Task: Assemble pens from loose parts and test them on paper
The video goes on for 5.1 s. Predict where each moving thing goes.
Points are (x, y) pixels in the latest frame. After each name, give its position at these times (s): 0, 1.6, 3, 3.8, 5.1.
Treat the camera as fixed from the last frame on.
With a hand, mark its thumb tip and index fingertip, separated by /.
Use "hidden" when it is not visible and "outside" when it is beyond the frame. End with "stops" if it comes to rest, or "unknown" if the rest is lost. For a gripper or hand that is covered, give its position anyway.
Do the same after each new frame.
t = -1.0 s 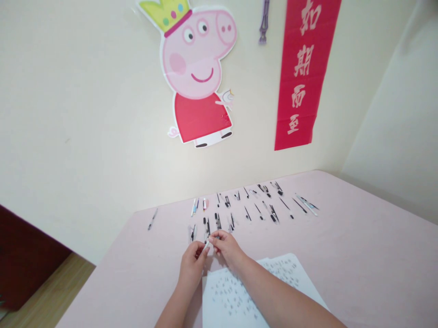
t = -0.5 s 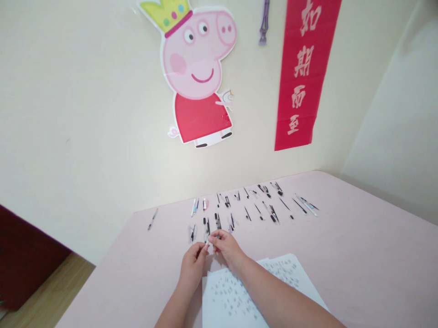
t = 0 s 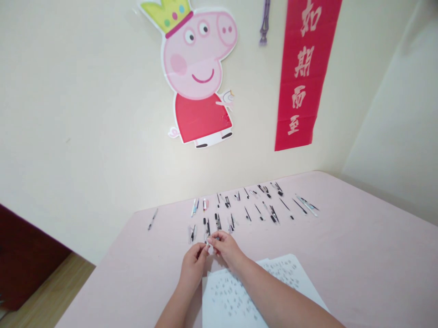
black ink refill: hidden hidden hidden (226, 219) (208, 261)
right hand: (208, 239)/(211, 240) (207, 239)/(209, 240) (208, 238)/(208, 238) (232, 210)/(233, 210) (210, 247)/(205, 250)

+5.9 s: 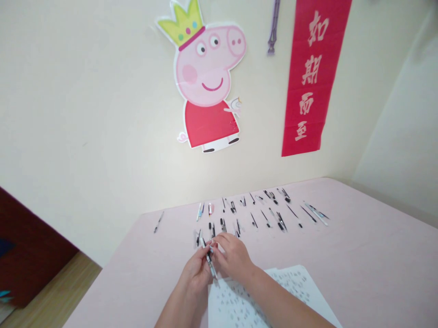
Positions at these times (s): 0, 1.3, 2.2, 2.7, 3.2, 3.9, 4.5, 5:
white pen barrel: (205, 248) (187, 209) (189, 212) (192, 213) (191, 212) (184, 215) (187, 215) (188, 214)
black ink refill: (211, 261) (190, 209) (191, 211) stops
left hand: (210, 245)/(211, 240) (191, 211)/(190, 209) (189, 211)/(186, 209) (185, 222)/(183, 218) (195, 216)/(193, 219) (181, 224)/(179, 227) (185, 228)/(186, 220) (177, 223)/(176, 221)
right hand: (215, 248)/(211, 245) (225, 244)/(217, 241) stops

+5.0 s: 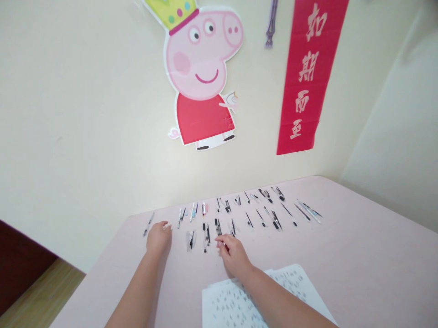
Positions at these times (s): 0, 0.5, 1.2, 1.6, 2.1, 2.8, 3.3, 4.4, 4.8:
translucent gray pen: (149, 223) (154, 222) (162, 221) (220, 234) (230, 249) (231, 248) stops
right hand: (222, 245)/(214, 243) (221, 244)/(214, 242) (221, 243)/(214, 241) (229, 223)/(225, 229) (236, 238)/(237, 242) (236, 240)/(235, 242) (236, 239)/(232, 238) (236, 239)/(235, 239) (236, 239)/(236, 240)

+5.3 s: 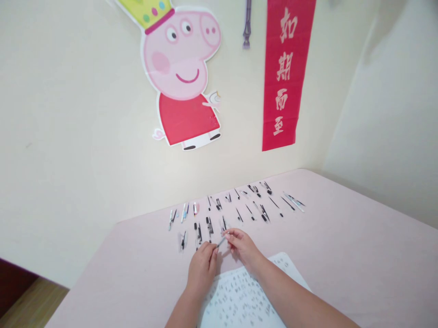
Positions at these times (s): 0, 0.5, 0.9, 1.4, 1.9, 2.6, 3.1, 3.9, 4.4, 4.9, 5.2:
translucent gray pen: (221, 241) (222, 241) (221, 242) (221, 241) (222, 241) (222, 239) (225, 236) (232, 228) (232, 236) (233, 234) (234, 232)
right hand: (225, 235)/(225, 236) (226, 235)/(225, 234) (224, 236)/(224, 236) (226, 233)/(226, 236) (225, 234)/(224, 237) (227, 231)/(224, 230) (230, 228)/(228, 226) (235, 224)/(233, 227) (225, 234)/(224, 233) (229, 230)/(227, 229) (230, 228)/(231, 230)

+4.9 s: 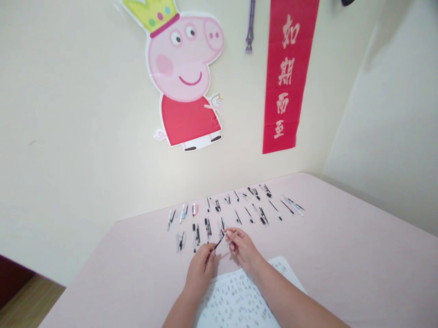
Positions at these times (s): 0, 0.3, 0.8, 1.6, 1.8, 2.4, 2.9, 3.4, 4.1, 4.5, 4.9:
translucent gray pen: (232, 236) (232, 235) (231, 240) (234, 230) (238, 229) (236, 229) (236, 230) (234, 230) (232, 231) (233, 231) (229, 234)
black ink refill: (219, 241) (219, 240) (217, 240) (227, 233) (229, 231) (227, 232) (228, 232) (228, 233) (226, 235) (226, 235) (224, 240)
dark pen grip and tip: hidden hidden hidden (206, 256) (205, 255) (201, 259) (196, 260) (192, 259) (206, 247) stops
left hand: (214, 252)/(219, 248) (213, 252)/(217, 247) (213, 251)/(217, 246) (212, 253)/(215, 246) (209, 252)/(213, 241) (208, 260)/(208, 259) (201, 262)/(205, 255) (198, 262)/(201, 256) (210, 264)/(215, 261) (211, 265)/(216, 266) (209, 261)/(213, 263)
right hand: (227, 232)/(226, 231) (229, 230)/(229, 232) (221, 240)/(223, 239) (229, 231)/(231, 232) (234, 227)/(236, 228) (233, 228)/(235, 230) (232, 228)/(235, 230) (231, 230)/(233, 233) (229, 231)/(232, 234) (229, 231)/(232, 234) (227, 236)/(229, 238)

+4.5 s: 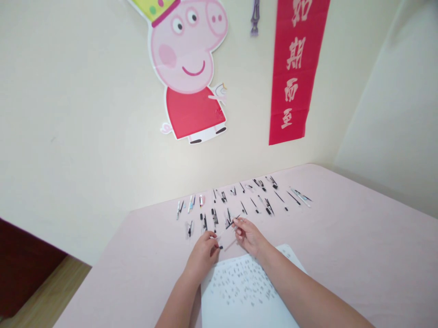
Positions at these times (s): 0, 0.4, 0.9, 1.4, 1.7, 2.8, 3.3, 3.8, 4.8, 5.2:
translucent gray pen: (237, 220) (234, 222) (227, 230) (226, 230) (225, 232) (225, 233) (222, 241) (219, 241) (168, 232) (173, 229)
black ink refill: (231, 223) (230, 228) (225, 242) (223, 244) (223, 246) (221, 246) (224, 248) (221, 247) (170, 231) (175, 229)
clear and black pen cap: (218, 248) (219, 244) (219, 235) (219, 236) hidden hidden hidden hidden hidden hidden
left hand: (217, 250)/(222, 251) (215, 246)/(219, 248) (216, 238)/(218, 239) (220, 240)/(220, 236) (223, 243)/(220, 232) (219, 237)/(219, 228) (222, 239)/(222, 234) (220, 237)/(221, 234) (175, 230)/(175, 228) (175, 235)/(173, 223)
right hand: (234, 220)/(237, 222) (232, 224)/(234, 226) (223, 236)/(226, 234) (221, 238)/(222, 237) (221, 238)/(224, 239) (218, 238)/(223, 240) (223, 241)/(224, 241) (223, 241)/(220, 228) (225, 237)/(219, 229) (226, 235)/(221, 229)

